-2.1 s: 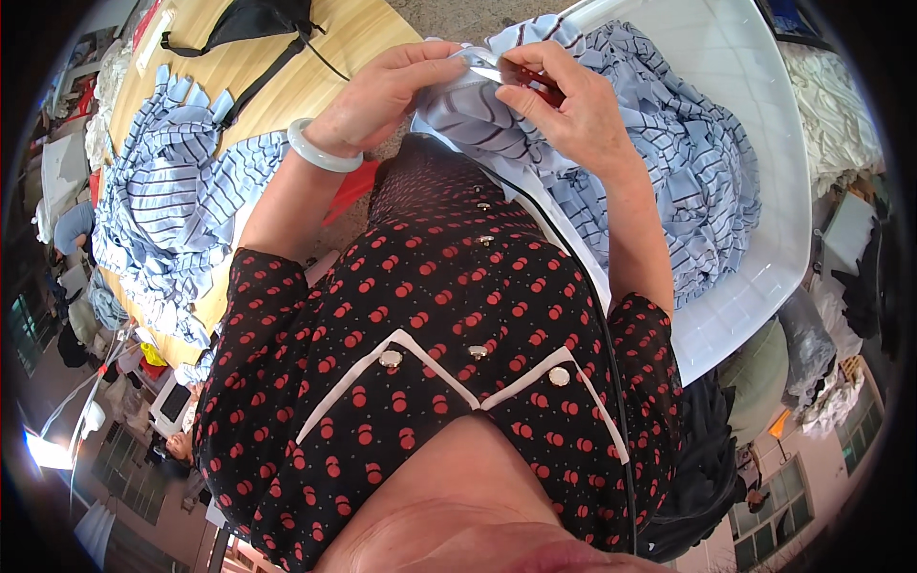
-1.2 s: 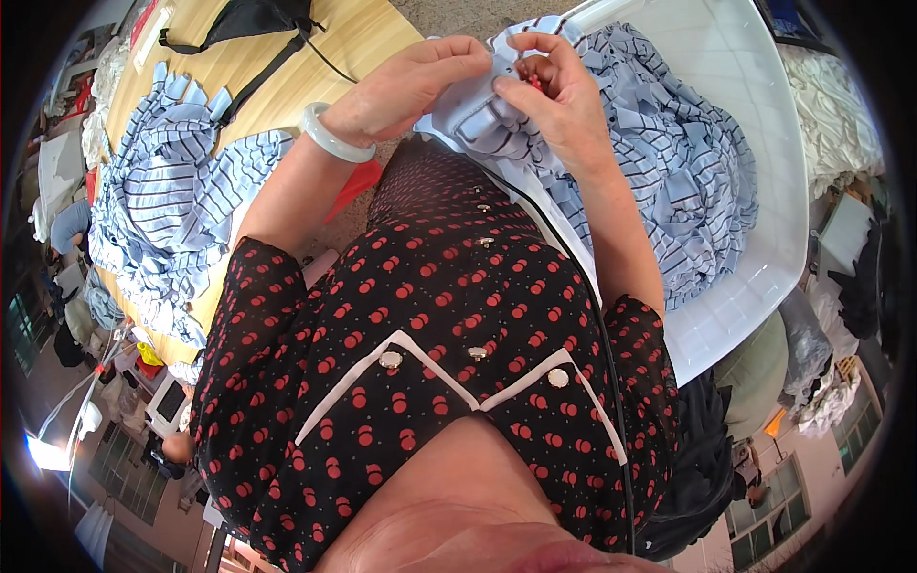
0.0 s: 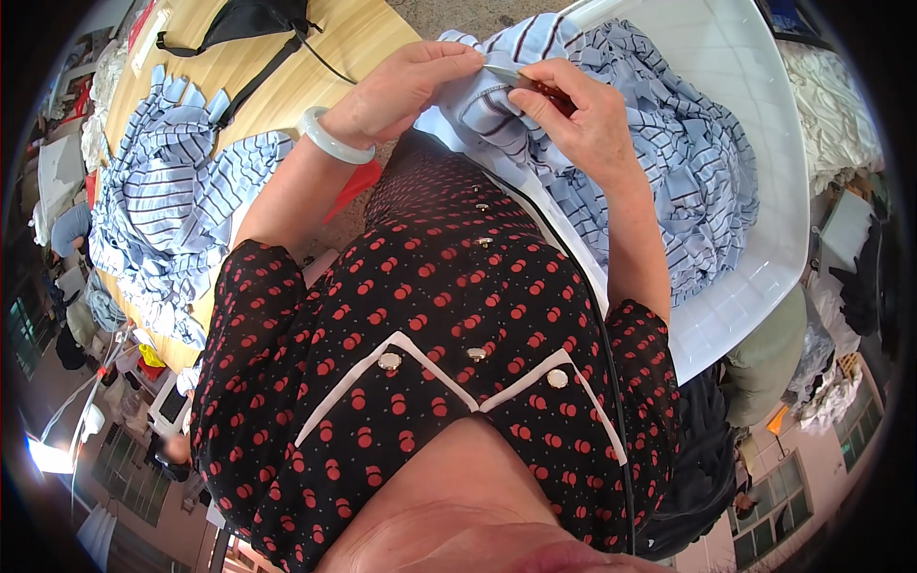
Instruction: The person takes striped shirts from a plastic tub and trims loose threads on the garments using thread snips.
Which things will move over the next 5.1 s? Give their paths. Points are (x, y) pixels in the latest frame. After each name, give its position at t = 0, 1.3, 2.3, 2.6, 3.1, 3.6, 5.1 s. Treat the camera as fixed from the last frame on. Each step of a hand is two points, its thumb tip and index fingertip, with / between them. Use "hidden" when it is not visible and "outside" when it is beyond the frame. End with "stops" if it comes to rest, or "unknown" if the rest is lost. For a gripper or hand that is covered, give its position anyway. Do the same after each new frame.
red-handled thread snips: (529, 86) (537, 60) (537, 70) (537, 74) (537, 72) (550, 60) (528, 67)
left hand: (475, 57)/(498, 66) (469, 39)/(497, 48) (473, 54)/(502, 57) (472, 55)/(501, 58) (473, 56)/(498, 61) (479, 57)/(497, 64) (467, 49)/(488, 56)
right hand: (518, 100)/(530, 80) (525, 78)/(537, 46) (524, 88)/(537, 61) (523, 90)/(535, 63) (523, 91)/(535, 66) (519, 85)/(536, 52) (514, 85)/(528, 61)

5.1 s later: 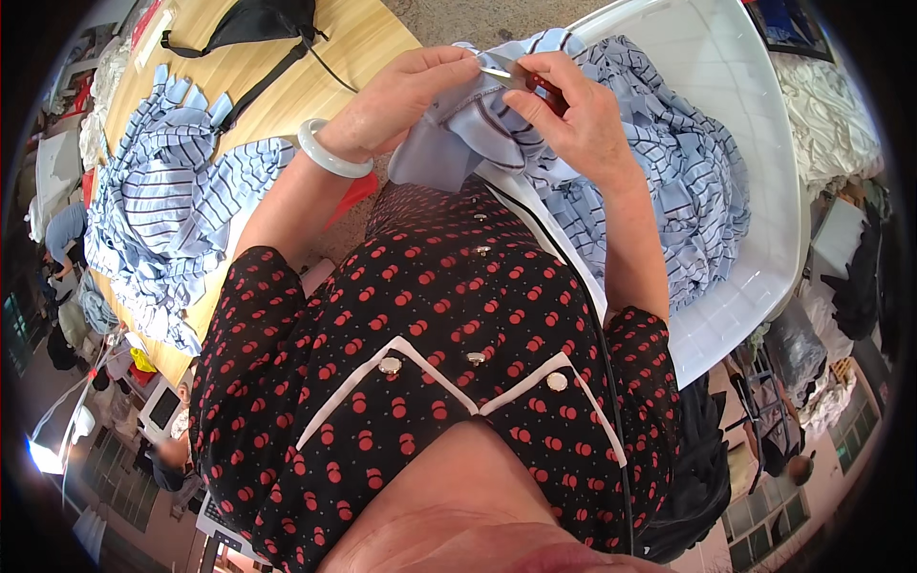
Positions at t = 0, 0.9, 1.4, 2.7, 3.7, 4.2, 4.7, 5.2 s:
red-handled thread snips: (527, 80) (547, 72) (550, 74) (556, 117) (545, 99) (538, 88) (595, 91) (604, 82)
light blue striped shirt: (487, 126) (495, 122) (496, 112) (497, 82) (534, 93) (516, 93) (526, 95) (518, 90)
left hand: (469, 61)/(489, 69) (492, 77)/(505, 86) (475, 71)/(494, 75) (366, 41)/(378, 50) (501, 62)/(494, 56) (468, 84)/(483, 73) (429, 91)/(435, 78) (365, 115)/(358, 92)
right hand: (513, 98)/(528, 75) (516, 74)/(531, 40) (532, 87)/(553, 58) (534, 113)/(549, 96) (600, 158)/(609, 149) (536, 104)/(529, 79) (571, 81)/(583, 79) (578, 64)/(592, 67)

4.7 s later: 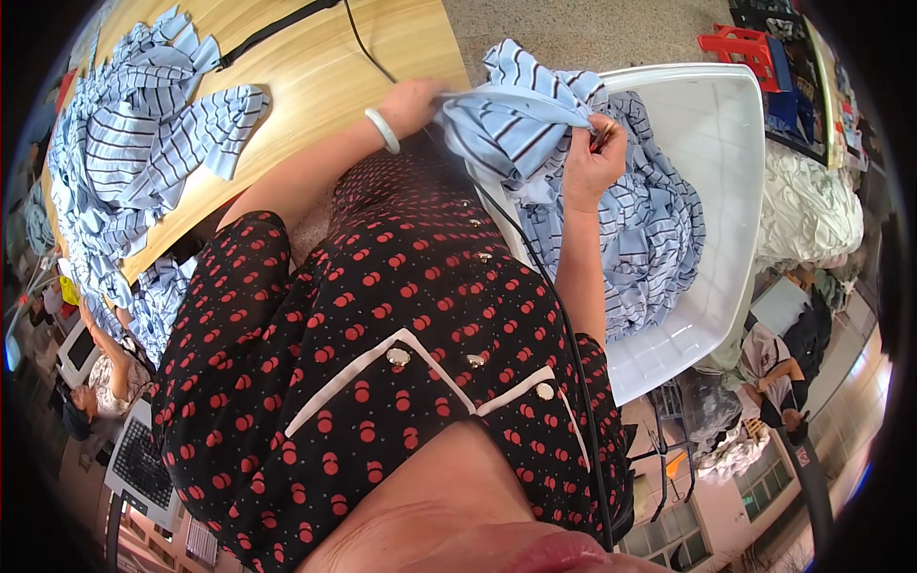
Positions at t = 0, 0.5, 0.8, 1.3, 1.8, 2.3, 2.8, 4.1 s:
red-handled thread snips: (599, 139) (608, 133) (609, 131) (605, 129) (561, 113) (675, 135) (626, 142) (680, 237)
light blue striped shirt: (523, 122) (522, 117) (523, 120) (522, 119) (519, 107) outside (34, 212) hidden
white plastic tub: (645, 215) (645, 215) (645, 215) (645, 215) (645, 215) (645, 215) (645, 215) (650, 279)
left hand: (434, 94)/(444, 83) (376, 100)/(382, 75) (382, 100)/(386, 79) (390, 96)/(387, 78) (543, 140)/(561, 95) unknown
right hand: (580, 124)/(591, 126) (590, 110)/(601, 117) (591, 109)/(602, 114) (585, 110)/(592, 114) (529, 107)/(539, 98) (681, 101)/(680, 88) (621, 115)/(622, 114) (682, 212)/(679, 227)

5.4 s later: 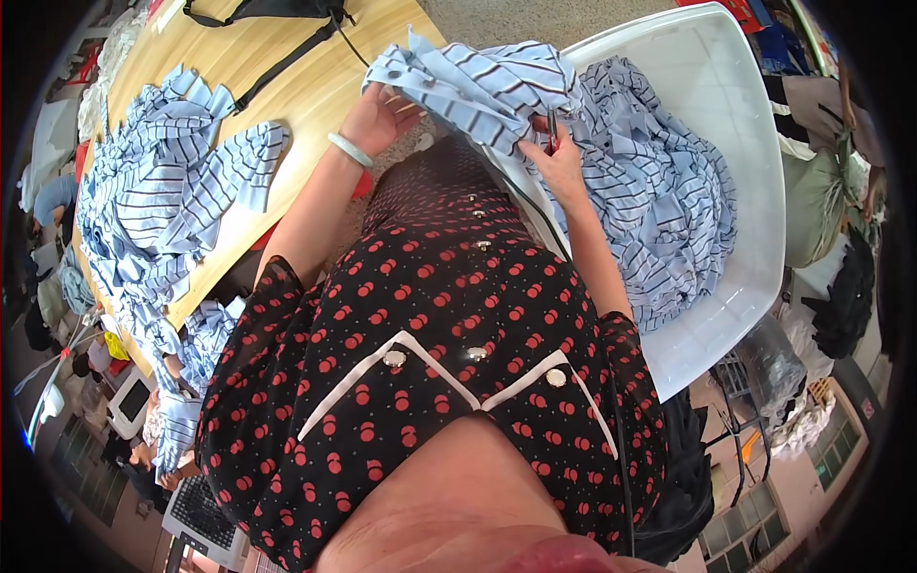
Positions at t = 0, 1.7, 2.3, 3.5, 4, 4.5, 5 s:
red-handled thread snips: (553, 133) (535, 80) (522, 87) (517, 71) (527, 78) (537, 85) (543, 87)
light blue striped shirt: (487, 93) (483, 113) (484, 121) (514, 111) (491, 114) stops
left hand: (381, 77)/(410, 83) (459, 78)/(476, 83) (473, 75)/(485, 83) (488, 65)/(496, 78) (460, 83)/(474, 92) (480, 67)/(495, 77) (485, 70)/(499, 79)
right hand: (524, 145)/(534, 125) (526, 93)/(538, 63) (512, 102)/(521, 76) (506, 90)/(517, 60) (520, 69)/(534, 47) (521, 96)/(533, 74) (523, 100)/(531, 81)

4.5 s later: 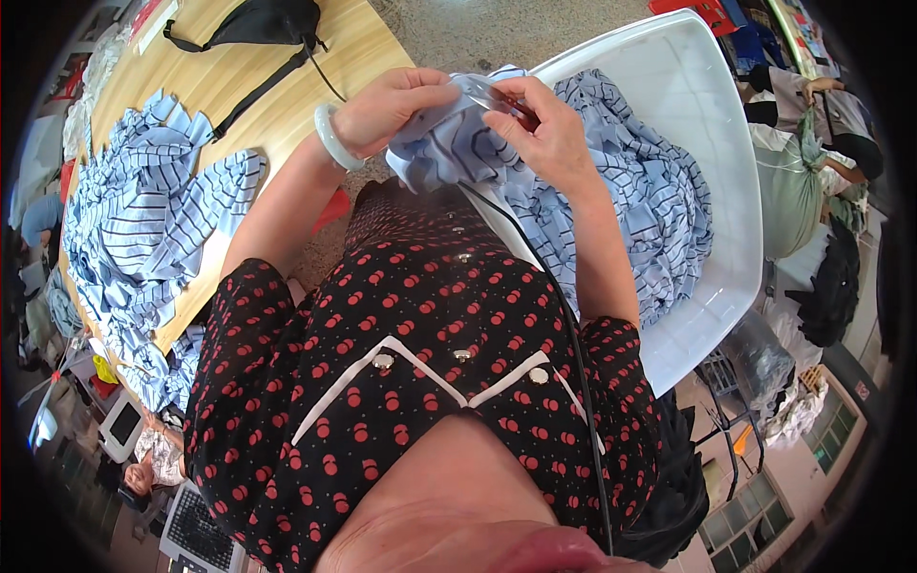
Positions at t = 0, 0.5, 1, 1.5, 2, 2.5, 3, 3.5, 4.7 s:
red-handled thread snips: (507, 106) (512, 108) (502, 114) (518, 81) (494, 99) (496, 99) (506, 95) (506, 70) (484, 104)
light blue striped shirt: (458, 140) (460, 138) (459, 140) (456, 128) (450, 129) (452, 132) (449, 134) (435, 120) (438, 133)
left hand: (451, 91)/(466, 99) (456, 94)/(470, 101) (464, 93)/(474, 105) (435, 82)/(447, 92) (437, 76)/(450, 88) (440, 78)/(457, 90) (446, 88)/(459, 99) (399, 78)/(412, 85) (425, 90)/(441, 95)
right hand: (491, 118)/(503, 95) (493, 121)/(502, 102) (483, 121)/(497, 74) (494, 90)/(512, 63) (476, 114)/(487, 87) (477, 114)/(487, 92) (479, 111)/(488, 72) (481, 86)/(499, 54) (460, 110)/(475, 64)

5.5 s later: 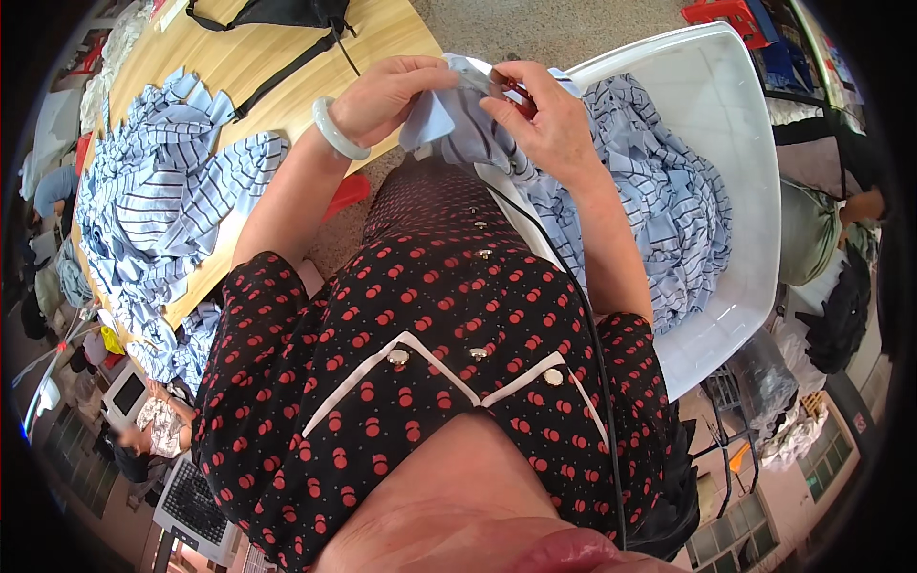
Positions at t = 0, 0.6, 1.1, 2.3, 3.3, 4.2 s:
red-handled thread snips: (514, 92) (533, 78) (514, 94) (502, 102) (569, 144) (533, 160)
light blue striped shirt: (473, 122) (480, 118) (467, 117) (472, 130) (487, 121) (499, 128)
left hand: (450, 74)/(460, 88) (446, 74)/(460, 86) (399, 73)/(416, 82) (456, 93)/(477, 94) (411, 82)/(422, 89) (392, 114)/(394, 107)
right hand: (492, 105)/(507, 75) (514, 91)/(529, 75) (490, 103)/(488, 73) (485, 116)/(503, 99) (555, 141)/(559, 136) (530, 165)/(533, 143)

